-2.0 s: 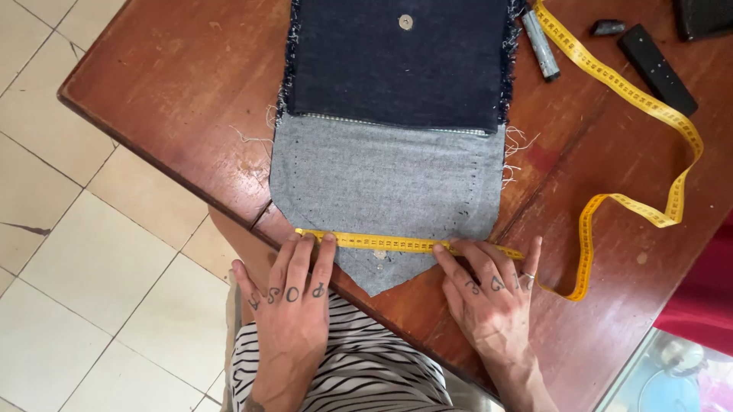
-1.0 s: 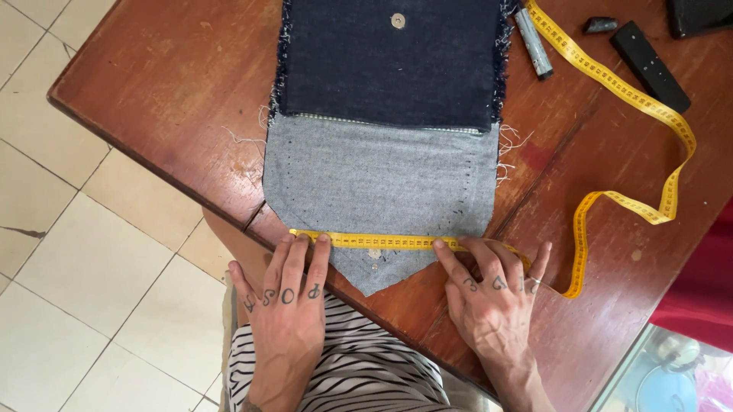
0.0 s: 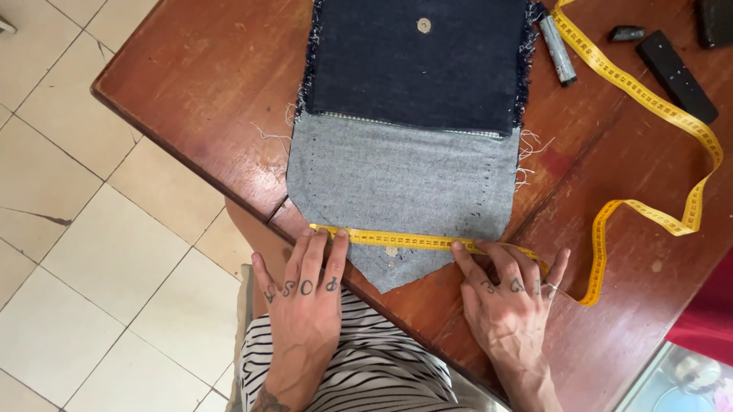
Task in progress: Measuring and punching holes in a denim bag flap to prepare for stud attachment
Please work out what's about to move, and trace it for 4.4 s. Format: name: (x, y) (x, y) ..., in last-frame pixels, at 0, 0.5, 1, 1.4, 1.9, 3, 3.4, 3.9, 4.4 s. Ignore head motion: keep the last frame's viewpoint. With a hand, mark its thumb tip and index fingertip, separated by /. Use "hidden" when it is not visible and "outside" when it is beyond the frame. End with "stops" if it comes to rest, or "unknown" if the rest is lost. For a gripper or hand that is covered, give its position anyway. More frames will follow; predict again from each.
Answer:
left hand: (328, 274)/(341, 232) (331, 277)/(342, 232) (332, 274)/(343, 238) (334, 269)/(343, 238) (339, 278)/(356, 243) stops
right hand: (472, 274)/(456, 247) (457, 266)/(452, 244) (435, 271)/(424, 251) (435, 267)/(424, 253) (434, 270)/(424, 253) (437, 274)/(424, 252) (434, 275)/(426, 250) (438, 270)/(429, 245) (441, 268)/(430, 245)

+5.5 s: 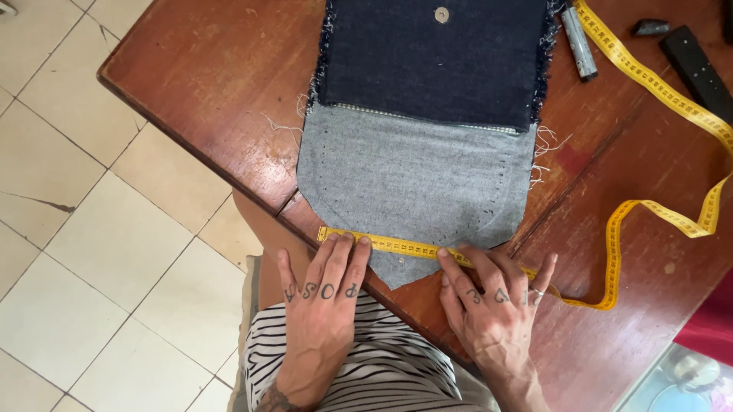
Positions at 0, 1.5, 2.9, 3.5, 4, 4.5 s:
left hand: (348, 280)/(364, 239) (358, 272)/(368, 241) (366, 272)/(379, 251) (364, 271)/(379, 248) (370, 272)/(381, 250) (365, 280)/(379, 258)
right hand: (448, 270)/(439, 251) (423, 276)/(427, 248) (431, 272)/(425, 258) (431, 274)/(426, 252) (425, 278)/(425, 257) (428, 282)/(422, 264)

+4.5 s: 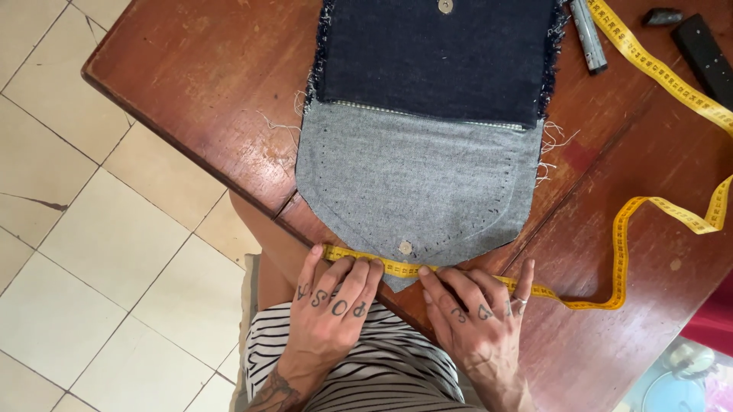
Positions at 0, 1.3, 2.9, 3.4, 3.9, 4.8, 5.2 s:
yellow measuring tape: (637, 201) (676, 191) (718, 110) stops
yellow-handled hole punch pliers: hidden hidden outside outside hidden (422, 358) (441, 348)
left hand: (362, 287)/(377, 263) (338, 383)/(350, 365) unknown
right hand: (427, 286)/(421, 268) outside outside outside unknown

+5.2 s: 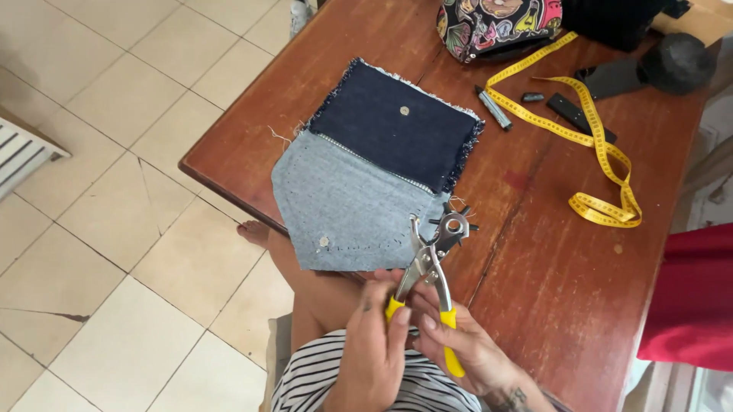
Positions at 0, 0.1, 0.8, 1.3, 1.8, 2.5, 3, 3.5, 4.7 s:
denim bag with pointed flap: (373, 167) (373, 167) (373, 169) (370, 199) (373, 198) (375, 202) (364, 197) (334, 181) (387, 228)
yellow-handled hole punch pliers: (428, 263) (437, 271) (495, 281) (486, 316) (471, 326) (468, 326) (488, 326) hidden (478, 350)
left hand: (398, 309)/(396, 282) (371, 323)/(372, 285) (410, 267)/(398, 238) (384, 303)/(374, 281) (369, 286)/(383, 299) (343, 276)/(346, 286) (271, 170)/(245, 192) (281, 219)/(279, 216) (364, 295)/(391, 308)
right hand: (423, 322)/(398, 279) (431, 328)/(400, 282) (496, 329)/(472, 318) (499, 364)/(477, 351) (484, 368)/(462, 356) (479, 364)/(465, 359) (508, 359)/(484, 359) unknown

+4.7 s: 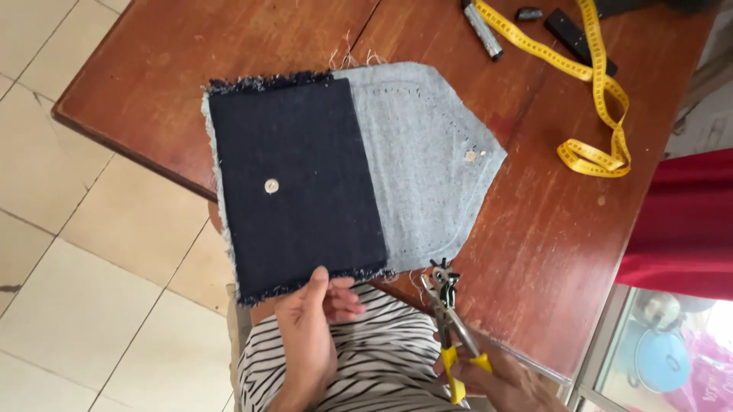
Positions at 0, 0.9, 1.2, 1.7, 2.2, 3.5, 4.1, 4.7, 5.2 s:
denim bag with pointed flap: (349, 181) (346, 194) (344, 196) (342, 189) (338, 189) (344, 192) stops
yellow-handled hole punch pliers: (448, 317) (437, 306) (435, 308) (429, 301) (430, 301) (430, 304) (425, 309) (430, 314) (438, 312)
left hand: (322, 270)/(354, 281) (352, 277)/(369, 295) (352, 277)/(361, 283) (354, 274)/(352, 310) (355, 273)/(338, 315) (440, 327)/(430, 330) (462, 369)/(451, 360) (409, 308)/(412, 309) (365, 281)/(383, 315)
right hand: (456, 362)/(443, 337) (435, 354)/(416, 339) (431, 355)/(414, 344) (429, 353)/(407, 344) (427, 345)/(412, 348) (421, 381)/(430, 380) unknown

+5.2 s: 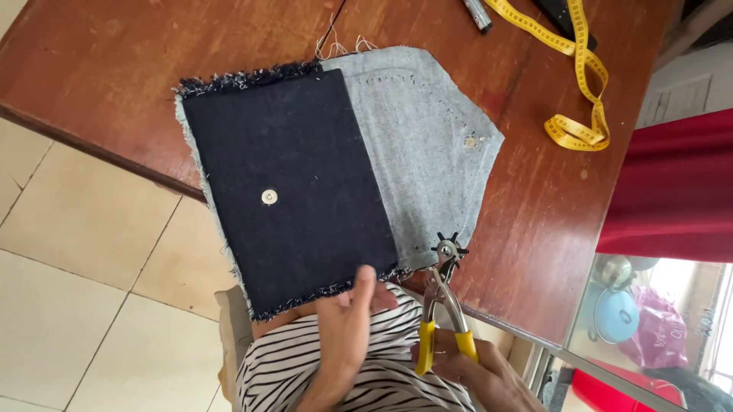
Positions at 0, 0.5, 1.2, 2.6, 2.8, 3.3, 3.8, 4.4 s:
left hand: (365, 271)/(385, 304) (349, 260)/(371, 283) (353, 260)/(379, 285) (353, 258)/(378, 284) (355, 259)/(387, 289) (466, 337)/(441, 333) (384, 267)/(417, 304) (383, 264)/(396, 306)
right hand: (439, 375)/(420, 346) (443, 356)/(419, 332) (437, 363)/(412, 366) (433, 346)/(422, 348) (426, 353)/(425, 351) (420, 388)/(434, 350) (427, 357)/(414, 334) (426, 392)/(417, 366)

